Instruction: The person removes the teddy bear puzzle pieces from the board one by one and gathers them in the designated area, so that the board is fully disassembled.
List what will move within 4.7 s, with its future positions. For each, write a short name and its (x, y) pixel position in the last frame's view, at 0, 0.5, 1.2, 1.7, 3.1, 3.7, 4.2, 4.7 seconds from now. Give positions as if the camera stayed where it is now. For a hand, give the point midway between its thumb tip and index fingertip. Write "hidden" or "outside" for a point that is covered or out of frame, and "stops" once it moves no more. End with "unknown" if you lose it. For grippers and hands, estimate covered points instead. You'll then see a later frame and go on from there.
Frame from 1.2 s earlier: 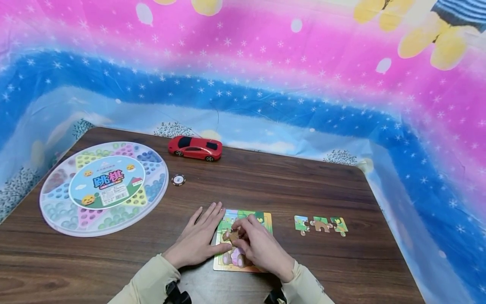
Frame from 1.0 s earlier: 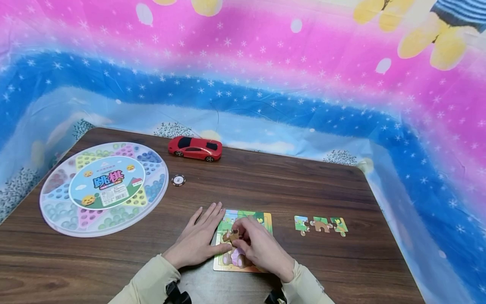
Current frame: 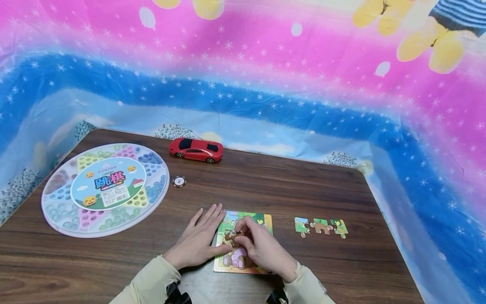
puzzle piece with bear paw and pale left edge: (233, 236) (238, 232) (275, 232) (304, 244) (304, 246) stops
right hand: (232, 231) (236, 228) (270, 225) (297, 235) (295, 231) (243, 232) stops

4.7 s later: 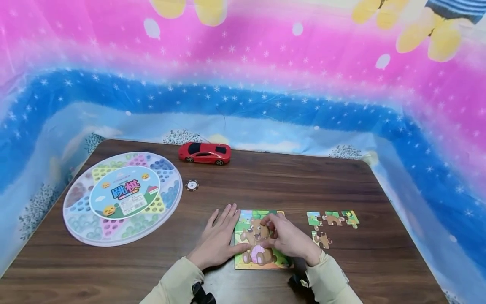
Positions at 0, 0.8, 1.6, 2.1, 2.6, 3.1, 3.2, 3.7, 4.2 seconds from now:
brown puzzle piece with bear chest: (260, 238) (260, 232) (265, 236) (284, 230) (312, 216) (263, 231) stops
puzzle piece with pink belly and brown leg: (262, 257) (263, 253) (268, 259) (284, 249) (306, 235) (263, 249) stops
right hand: (255, 229) (255, 228) (257, 230) (277, 220) (301, 214) (260, 227) (257, 229) (255, 228) (257, 234)

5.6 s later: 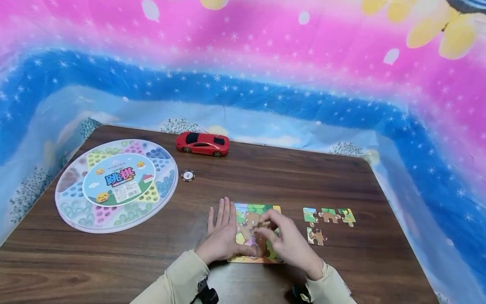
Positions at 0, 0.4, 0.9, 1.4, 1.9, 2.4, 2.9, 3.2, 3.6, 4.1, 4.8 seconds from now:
brown puzzle piece with bear chest: (261, 226) (318, 205) (342, 234) (339, 236) stops
right hand: (253, 225) (308, 203) (332, 221) (329, 224) (329, 226) (328, 227) (309, 218) (285, 223) (267, 230) stops

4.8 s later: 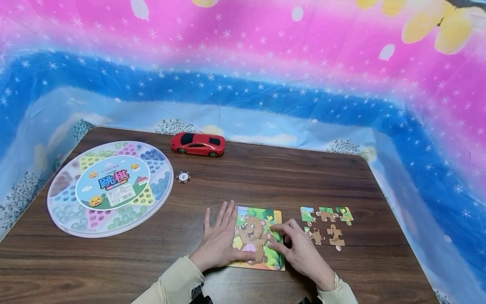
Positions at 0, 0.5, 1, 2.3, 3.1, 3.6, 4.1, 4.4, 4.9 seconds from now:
puzzle piece with bear paw and green leaves: (271, 236) (271, 237) (270, 238) (330, 214) (359, 227) (353, 238) stops
right hand: (263, 232) (263, 233) (265, 236) (318, 207) (352, 216) (347, 228) stops

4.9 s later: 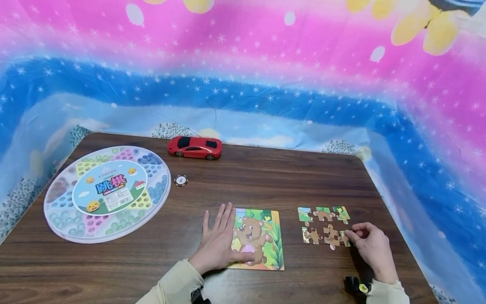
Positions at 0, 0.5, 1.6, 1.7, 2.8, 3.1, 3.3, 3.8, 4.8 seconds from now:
yellow corner puzzle piece with bear foot: (237, 247) (237, 247) (237, 247) (237, 247) (240, 252) (241, 253) (241, 253) (244, 250) (316, 266)
right hand: (340, 225) (297, 218) (240, 247) (240, 247) (240, 248) (241, 248) (241, 249) (247, 243) (309, 253)

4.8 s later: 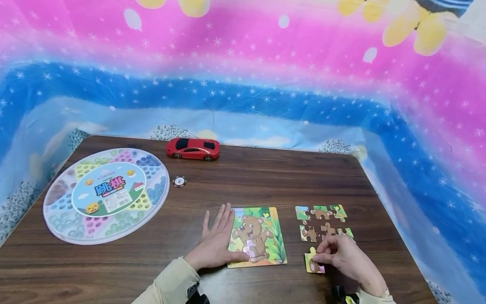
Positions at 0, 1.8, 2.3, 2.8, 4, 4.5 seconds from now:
right hand: (307, 251) (300, 236) (280, 235) (269, 239) (260, 246) (259, 243)

